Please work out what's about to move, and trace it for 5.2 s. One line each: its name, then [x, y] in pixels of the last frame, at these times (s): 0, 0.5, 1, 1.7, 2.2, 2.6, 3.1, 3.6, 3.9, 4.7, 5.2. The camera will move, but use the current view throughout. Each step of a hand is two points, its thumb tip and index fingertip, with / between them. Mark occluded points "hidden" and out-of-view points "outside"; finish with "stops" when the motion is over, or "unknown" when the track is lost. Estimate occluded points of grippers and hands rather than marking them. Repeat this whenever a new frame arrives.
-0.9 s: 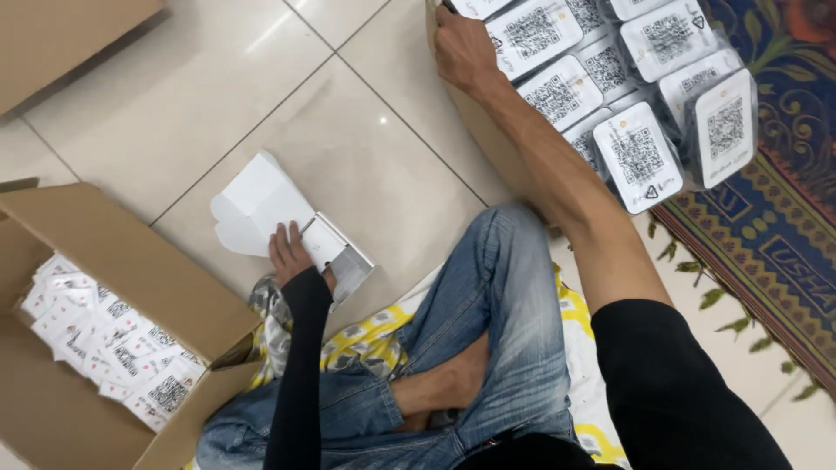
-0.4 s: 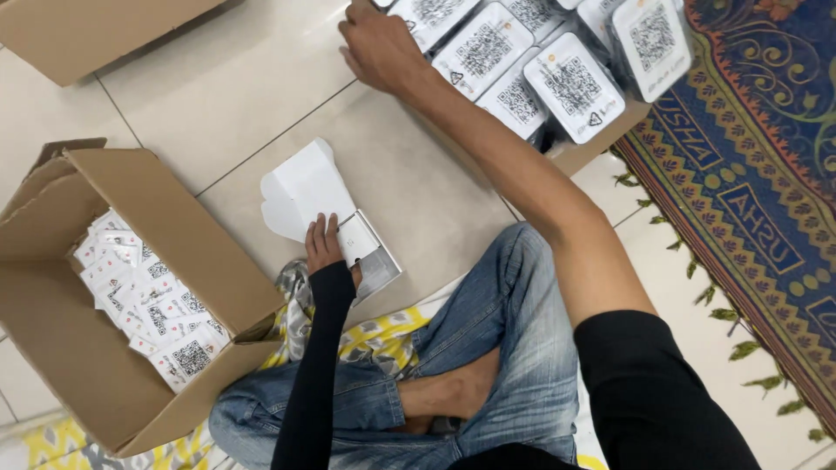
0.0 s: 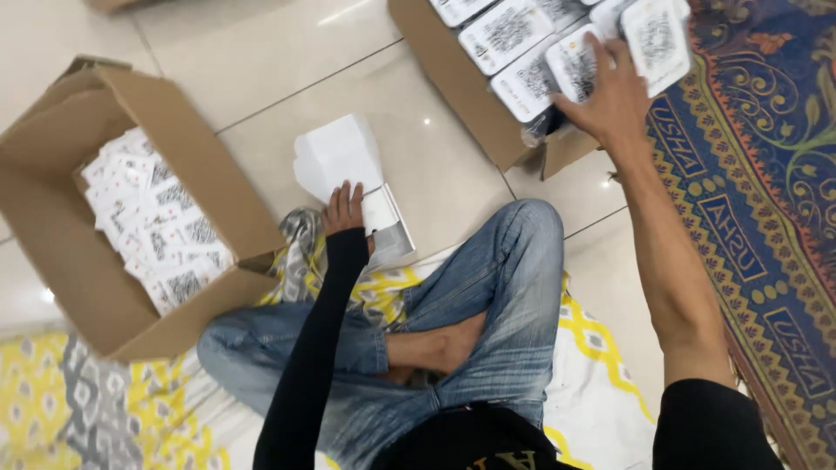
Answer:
white product box with hinged lid: [376, 222] [376, 222] [376, 222] [376, 222] [376, 222] [376, 222] [376, 222] [358, 196] [358, 200] [375, 237] [379, 238]
white QR code speaker device: [579, 65] [371, 270] [346, 224] [179, 262] [179, 262] hidden hidden hidden hidden hidden hidden
white QR code card: [182, 286] [182, 286] [182, 286] [182, 286] [101, 269] [352, 221] [359, 219] [360, 213] [360, 213] hidden hidden
left hand: [367, 234]/[357, 183] [372, 289]/[352, 242] [369, 257]/[336, 218] [185, 244]/[164, 225] [108, 285]/[97, 274] [335, 238]/[335, 239] [369, 233]/[346, 199] [297, 153]/[310, 159] [338, 222]/[306, 185] [334, 293]/[357, 245] [380, 285]/[356, 263]
right hand: [556, 102]/[593, 35] [395, 308]/[344, 269] [366, 241]/[364, 201] [201, 259]/[188, 250] [226, 260]/[208, 253] [363, 220]/[365, 212] [363, 223]/[348, 193] [347, 131]/[361, 122] [367, 183]/[359, 148] [441, 223]/[405, 218] [405, 269]/[402, 234]

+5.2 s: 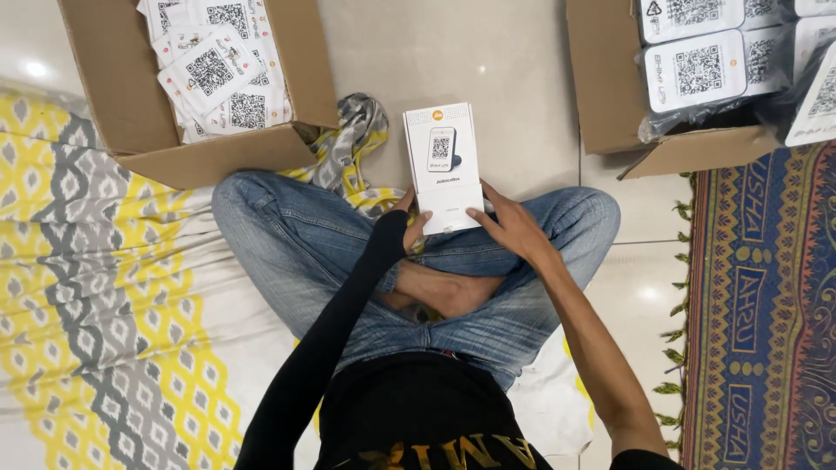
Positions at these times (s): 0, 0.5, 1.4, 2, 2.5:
white product box with hinged lid: [443, 164] [444, 166] [449, 166] [449, 151] [451, 133]
left hand: [428, 212]/[410, 179] [422, 212]/[415, 193] [419, 209]/[413, 191] [435, 209]/[431, 135] [433, 171]/[436, 101]
right hand: [470, 209]/[478, 172] [466, 219]/[479, 198] [463, 215]/[475, 197] [460, 210]/[463, 140] [470, 176]/[465, 118]

